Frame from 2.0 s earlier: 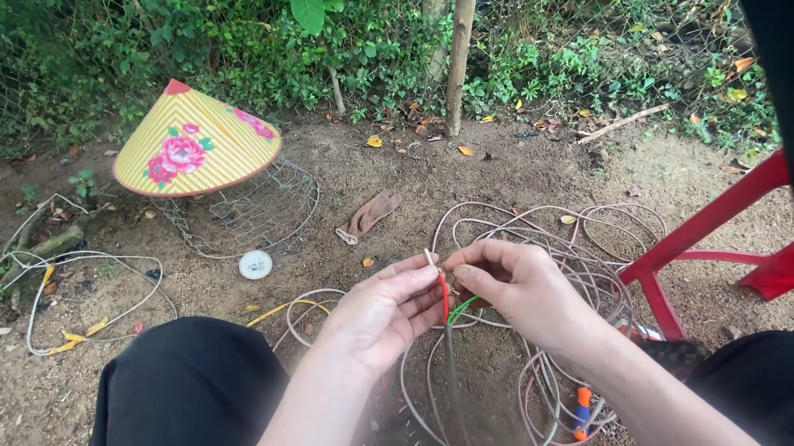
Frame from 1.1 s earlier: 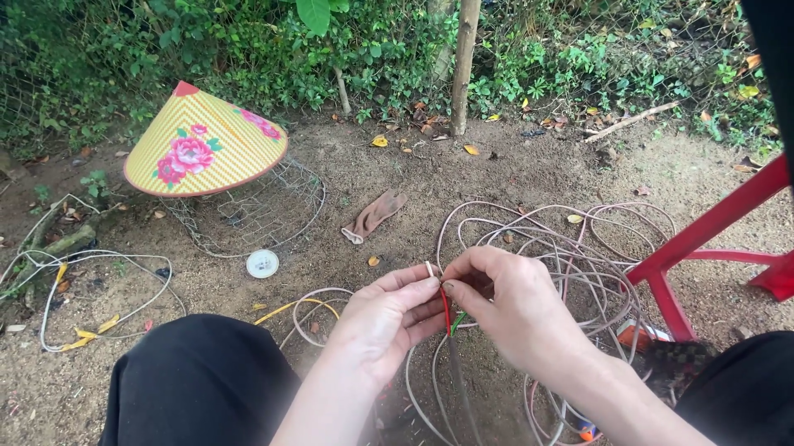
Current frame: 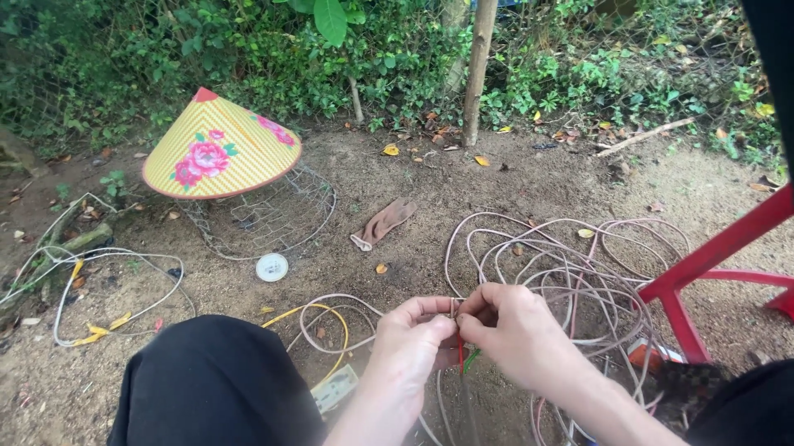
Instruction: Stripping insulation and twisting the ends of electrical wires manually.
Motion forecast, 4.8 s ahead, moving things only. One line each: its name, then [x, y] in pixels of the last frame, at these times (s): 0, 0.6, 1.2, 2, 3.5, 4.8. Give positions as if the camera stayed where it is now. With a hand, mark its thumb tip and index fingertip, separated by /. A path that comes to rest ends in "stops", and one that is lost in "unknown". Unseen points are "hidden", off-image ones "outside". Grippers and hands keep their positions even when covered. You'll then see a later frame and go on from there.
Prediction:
grey cable with red and green wires: [462, 362] [400, 378] [364, 394] [362, 385] [396, 389] [476, 393]
left hand: [448, 326]/[457, 309] [376, 350]/[376, 341] [341, 363]/[336, 356] [339, 357]/[336, 350] [387, 357]/[387, 343] [478, 355]/[480, 345]
right hand: [469, 326]/[464, 329] [393, 344]/[397, 343] [356, 360]/[361, 363] [349, 352]/[348, 353] [410, 343]/[404, 362] [497, 362]/[493, 371]

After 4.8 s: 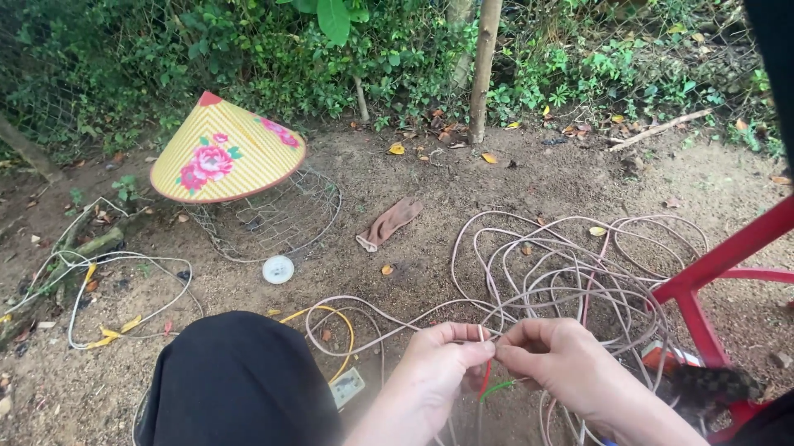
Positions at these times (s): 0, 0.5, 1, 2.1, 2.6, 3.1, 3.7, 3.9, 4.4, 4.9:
grey cable with red and green wires: [484, 387] [495, 390] [486, 392] [475, 395] [486, 398] [487, 407] [473, 388] [477, 388] [483, 388] [482, 395]
left hand: [485, 349]/[488, 340] [483, 344]/[484, 332] [479, 353]/[480, 346] [463, 353]/[466, 343] [467, 353]/[480, 334] [480, 368]/[488, 345] [460, 352]/[457, 338] [462, 350]/[458, 338] [466, 347]/[461, 335] [468, 359]/[468, 347]
right hand: [505, 357]/[501, 366] [506, 355]/[501, 362] [498, 370]/[496, 365] [482, 355]/[480, 357] [483, 354]/[480, 364] [491, 355]/[482, 372] [483, 360]/[461, 336] [485, 356]/[479, 354] [484, 350]/[477, 351] [485, 359]/[486, 370]

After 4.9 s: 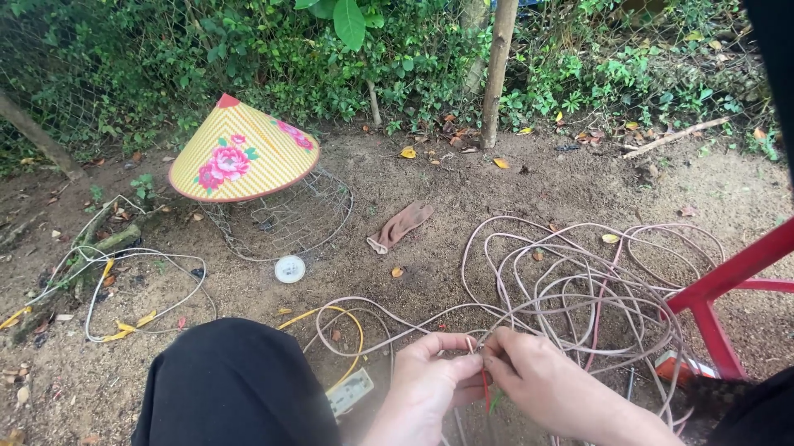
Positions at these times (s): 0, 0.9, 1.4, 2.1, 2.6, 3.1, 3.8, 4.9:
grey cable with red and green wires: [486, 396] [480, 397] [483, 400] [481, 402] [483, 401] [478, 402] [469, 396] [463, 401]
left hand: [473, 360]/[473, 348] [467, 359]/[469, 342] [472, 362]/[474, 350] [471, 367]/[478, 356] [471, 361]/[472, 349] [469, 361]/[473, 349] [457, 362]/[459, 347] [452, 369]/[457, 352]
right hand: [490, 360]/[491, 371] [485, 357]/[476, 372] [492, 365]/[480, 376] [489, 369]/[488, 380] [492, 365]/[481, 370] [487, 367]/[479, 380] [479, 369]/[481, 369] [474, 369]/[460, 386]

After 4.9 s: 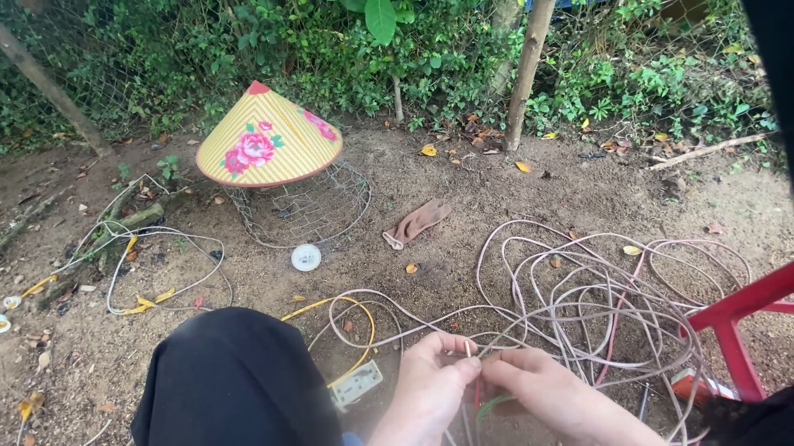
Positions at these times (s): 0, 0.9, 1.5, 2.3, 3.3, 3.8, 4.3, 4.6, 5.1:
grey cable with red and green wires: [478, 403] [475, 382] [486, 365] [486, 355] [484, 356] [490, 356] stops
left hand: [469, 369]/[475, 353] [465, 344]/[464, 332] [463, 318]/[467, 307] [468, 300]/[476, 290] [472, 301]/[476, 290] [480, 316]/[486, 308] [478, 315]/[493, 309] [477, 312]/[487, 308] [490, 320]/[493, 311]
right hand: [491, 372]/[474, 387] [496, 342]/[484, 327] [497, 337]/[495, 339] [495, 325]/[493, 331] [497, 322]/[487, 332] [502, 323]/[496, 331] [503, 315]/[483, 323] [509, 312]/[491, 319] [510, 326]/[498, 334]

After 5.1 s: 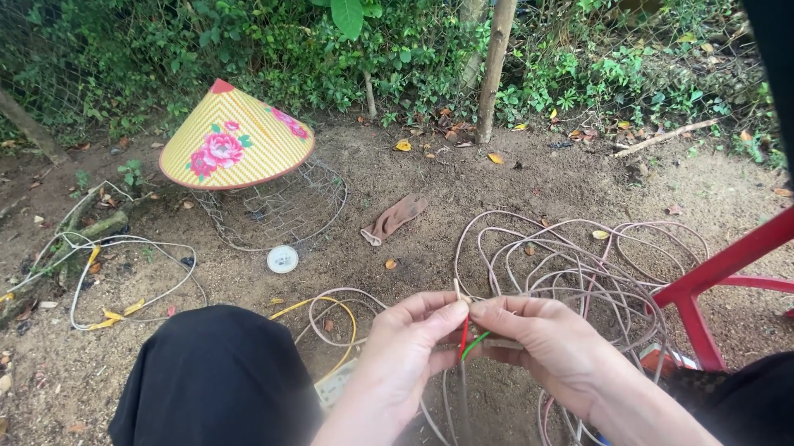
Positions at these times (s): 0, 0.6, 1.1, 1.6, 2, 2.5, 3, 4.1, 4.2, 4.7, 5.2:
grey cable with red and green wires: [463, 347] [473, 358] [471, 356] [469, 348] [470, 355] [465, 356] [469, 364] [470, 357] [474, 355] [465, 331] [465, 309]
left hand: [461, 308]/[463, 299] [471, 314]/[477, 311] [475, 311]/[475, 308] [467, 302]/[470, 296] [468, 314]/[470, 305] [455, 309]/[463, 312] [453, 316]/[463, 321] [459, 308]/[472, 310] [462, 309]/[474, 309] [456, 292]/[461, 282] [461, 266]/[468, 254]
right hand: [481, 312]/[470, 321] [488, 311]/[474, 324] [493, 315]/[479, 318] [489, 304]/[473, 313] [484, 316]/[471, 319] [479, 329]/[478, 321] [476, 333]/[476, 330] [481, 321]/[478, 322] [487, 317]/[482, 325] [480, 293]/[471, 296] [491, 258]/[469, 268]

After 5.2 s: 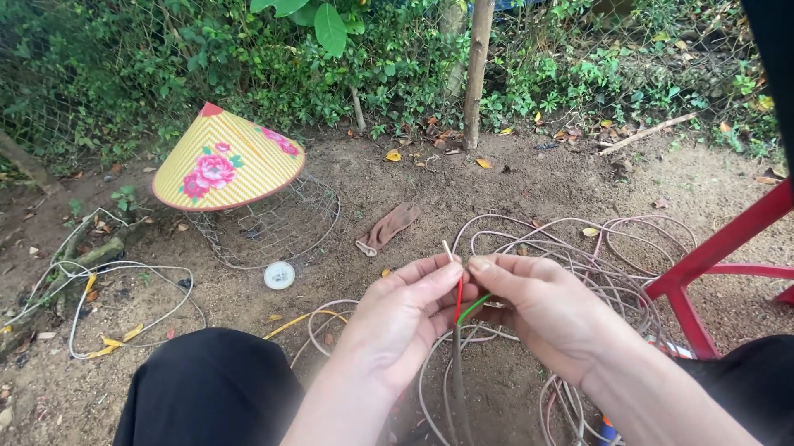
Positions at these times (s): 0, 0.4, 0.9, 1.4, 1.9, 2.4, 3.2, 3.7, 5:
grey cable with red and green wires: [458, 315] [464, 316] [469, 328] [464, 327] [464, 333] [463, 334] [467, 336] [461, 334] [469, 337]
left hand: [450, 272]/[458, 260] [455, 269]/[468, 262] [458, 278]/[464, 271] [451, 278]/[461, 273] [458, 288]/[463, 277] [457, 289]/[463, 278] [463, 293]/[470, 281] [449, 290]/[453, 282] [456, 293]/[464, 282]
right hand: [480, 263]/[460, 274] [489, 260]/[466, 271] [483, 280]/[466, 290] [482, 287]/[465, 288] [478, 289]/[463, 298] [477, 295]/[465, 296] [481, 293]/[466, 301] [483, 297]/[479, 289] [483, 287]/[469, 300]

